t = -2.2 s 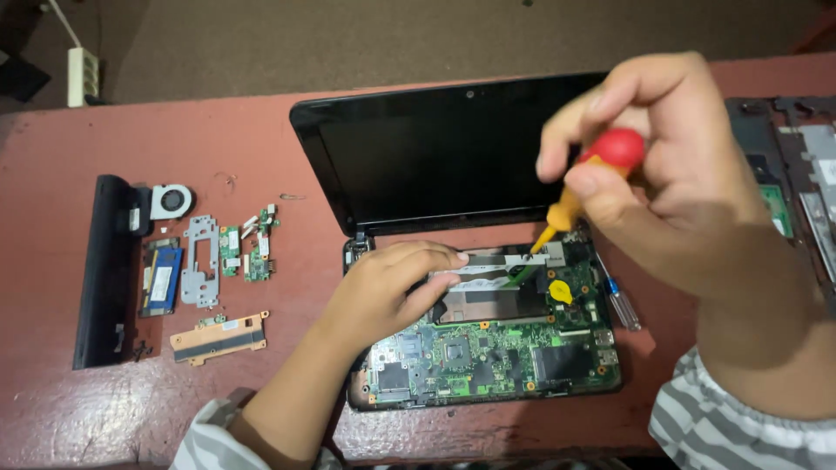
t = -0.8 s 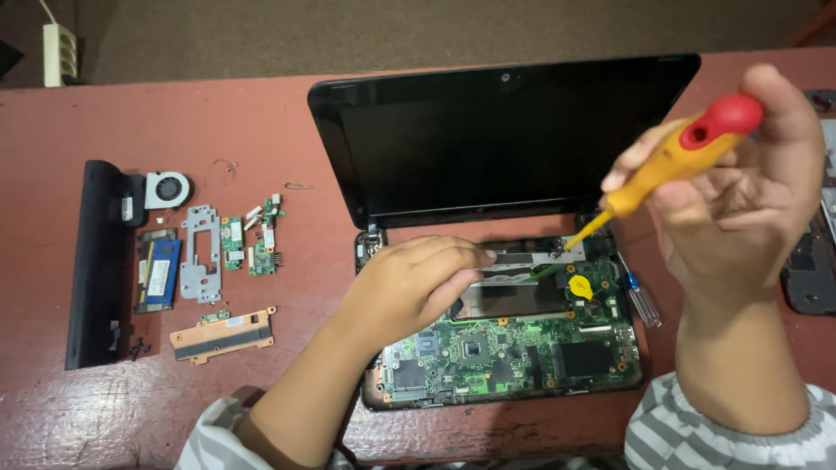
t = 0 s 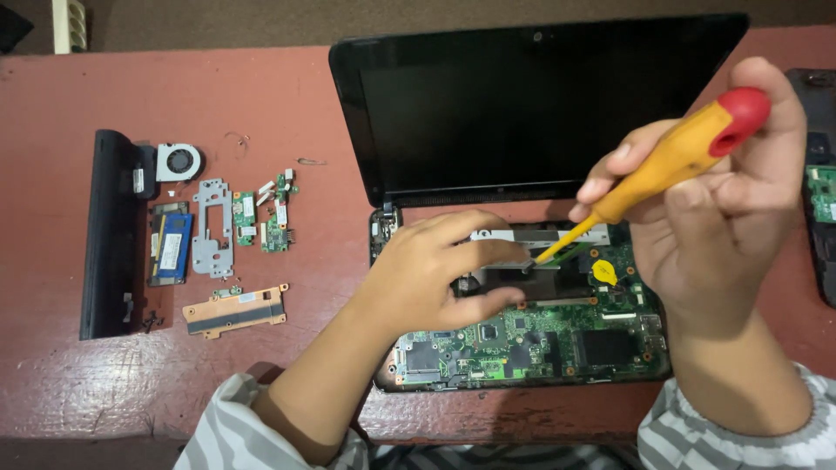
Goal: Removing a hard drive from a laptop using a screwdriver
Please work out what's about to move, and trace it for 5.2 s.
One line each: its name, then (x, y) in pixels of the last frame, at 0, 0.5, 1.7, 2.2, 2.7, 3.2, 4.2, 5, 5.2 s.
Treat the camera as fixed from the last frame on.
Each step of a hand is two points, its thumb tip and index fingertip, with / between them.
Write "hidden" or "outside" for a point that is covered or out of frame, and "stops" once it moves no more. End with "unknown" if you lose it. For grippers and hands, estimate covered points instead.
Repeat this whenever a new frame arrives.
yellow screwdriver with red cap: (653, 174) (680, 167) (757, 151) (721, 163) (622, 153) (641, 160) (651, 169) (624, 151) (631, 145)
hard drive in metal caddy: (538, 244) (542, 247) (538, 250) (545, 249) (547, 245) (554, 237) (550, 234) (551, 239) (550, 242)
left hand: (520, 288)/(523, 258) (520, 273)/(515, 264) (545, 264)/(548, 229) (530, 266)/(522, 239) (523, 254)/(524, 234) (531, 253)/(528, 227) (530, 254)/(525, 225) (531, 256)/(525, 231) (529, 259)/(528, 235)
right hand: (680, 183)/(740, 74) (711, 182)/(782, 72) outside/(808, 89) (775, 168)/(738, 130) (631, 211)/(754, 118) (626, 166)/(698, 109) (638, 202)/(661, 89) (628, 181)/(628, 91) (645, 171)/(663, 95)

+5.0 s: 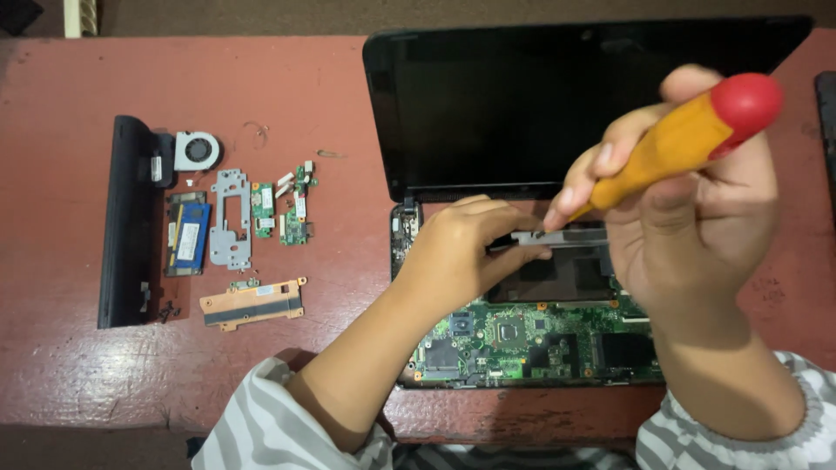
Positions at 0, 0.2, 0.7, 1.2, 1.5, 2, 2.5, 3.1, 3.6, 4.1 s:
yellow screwdriver with red cap: (664, 150) (672, 145) (696, 179) (660, 153) (672, 145) (672, 164) (663, 149) (682, 163) (668, 142) (701, 178)
hard drive in metal caddy: (572, 238) (571, 241) (554, 233) (567, 234) (565, 235) (567, 234) (569, 236) (565, 231) (566, 233) (552, 233)
right hand: (670, 181)/(669, 89) (688, 172)/(708, 94) (647, 209)/(694, 149) (658, 188)/(647, 110) (674, 170)/(707, 98) (633, 200)/(679, 131) (667, 172)/(709, 101) (653, 183)/(667, 143) (671, 172)/(705, 92) (689, 221)/(676, 148)

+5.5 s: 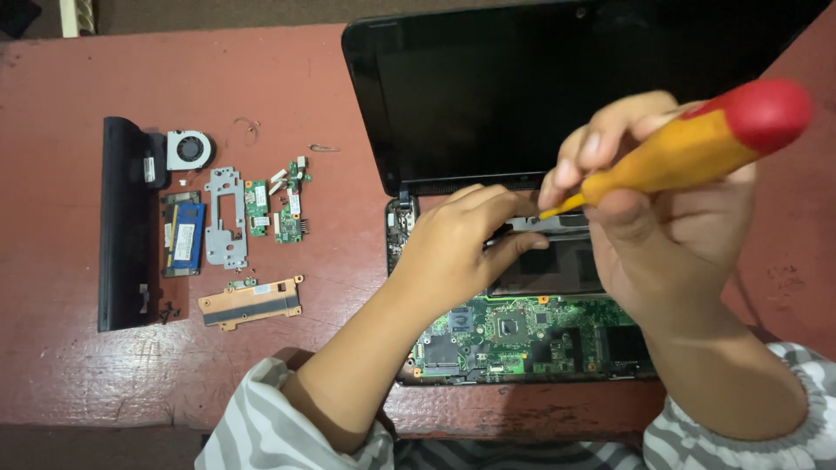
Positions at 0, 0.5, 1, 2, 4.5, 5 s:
yellow screwdriver with red cap: (673, 154) (651, 125) (697, 149) (696, 116) (795, 128) (796, 131)
hard drive in metal caddy: (559, 226) (563, 228) (555, 227) (568, 224) (234, 50) (267, 67)
left hand: (546, 242)/(538, 210) (547, 245)/(539, 215) (546, 239)/(542, 206) (545, 239)/(549, 202) (202, 63)/(174, 14) (238, 81)/(216, 73)
right hand: (614, 193)/(651, 115) (643, 170)/(700, 77) (626, 180)/(682, 118) (692, 136)/(718, 37) outside outside

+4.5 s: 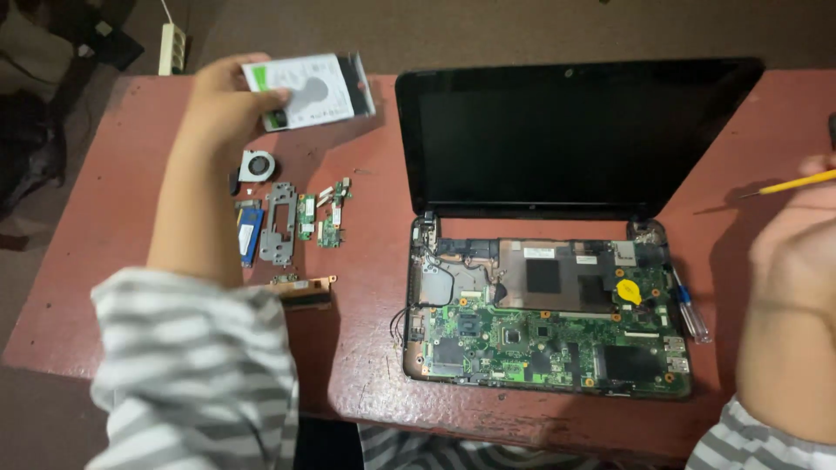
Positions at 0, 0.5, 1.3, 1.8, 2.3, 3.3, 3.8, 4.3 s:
yellow screwdriver with red cap: (799, 183) (793, 184) (801, 156) (806, 152) (816, 149) (807, 148) (821, 147) (810, 150)
hard drive in metal caddy: (310, 91) (330, 105) (349, 104) stops
left hand: (284, 100)/(269, 63) (306, 115)/(288, 107) (516, 305)/(508, 278) (501, 302)/(500, 300) (517, 287)/(508, 279) (508, 324)/(508, 300) (504, 314)/(502, 287) (475, 256)/(473, 252)

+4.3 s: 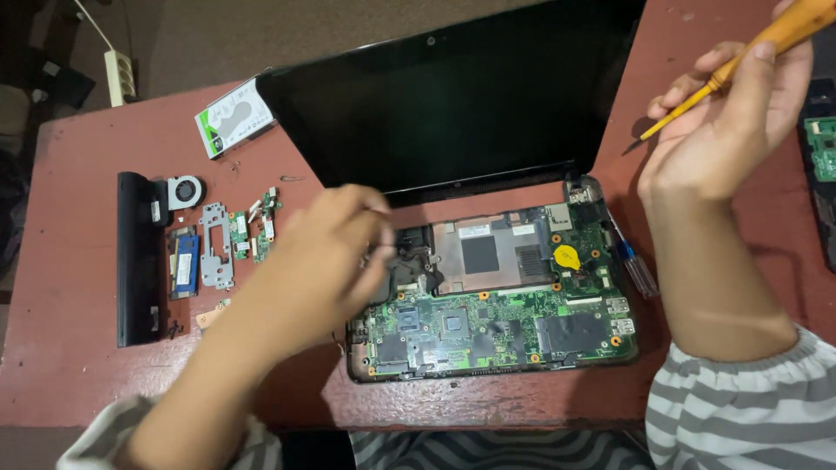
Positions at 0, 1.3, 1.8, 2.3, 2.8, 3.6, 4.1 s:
yellow screwdriver with red cap: (731, 69) (710, 89) (708, 89) (706, 89) (705, 71) (617, 168) (615, 162)
left hand: (380, 253)/(380, 249) (225, 160)/(225, 158) (229, 163)/(250, 127) (211, 172)/(241, 142) (415, 233)/(414, 218) (411, 241)/(412, 222) (389, 230)/(405, 217)
right hand: (761, 51)/(780, 10) (755, 54)/(713, 75) (753, 54)/(711, 74) (749, 56)/(710, 74) (750, 40)/(740, 42) (602, 93)/(645, 36) (601, 118)/(603, 96)

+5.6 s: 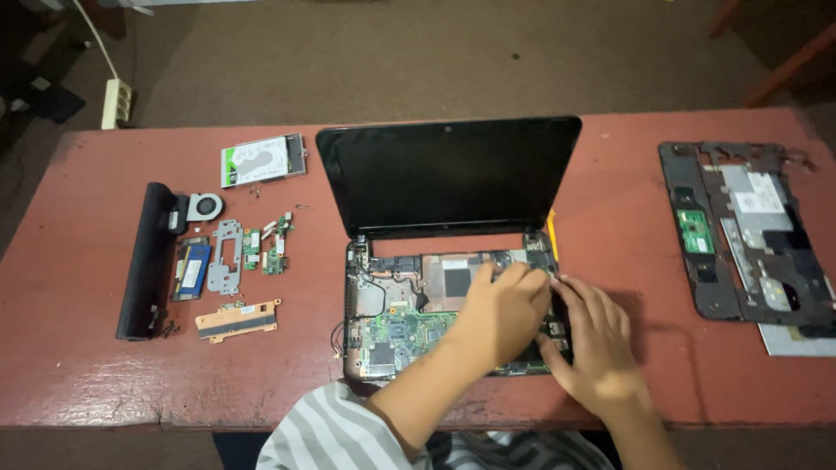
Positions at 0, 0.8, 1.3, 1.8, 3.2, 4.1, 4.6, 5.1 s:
left hand: (533, 317)/(542, 295) (538, 309)/(544, 289) (541, 305)/(545, 293) (535, 311)/(543, 290) (540, 301)/(532, 298) (543, 296)/(533, 295) (517, 319)/(510, 278) (510, 321)/(500, 288)
right hand: (542, 340)/(554, 283) (546, 340)/(554, 281) (550, 343)/(556, 283) (542, 340)/(553, 283) (550, 343)/(557, 281) (557, 343)/(560, 278) (540, 317)/(546, 273) (565, 305)/(567, 301)

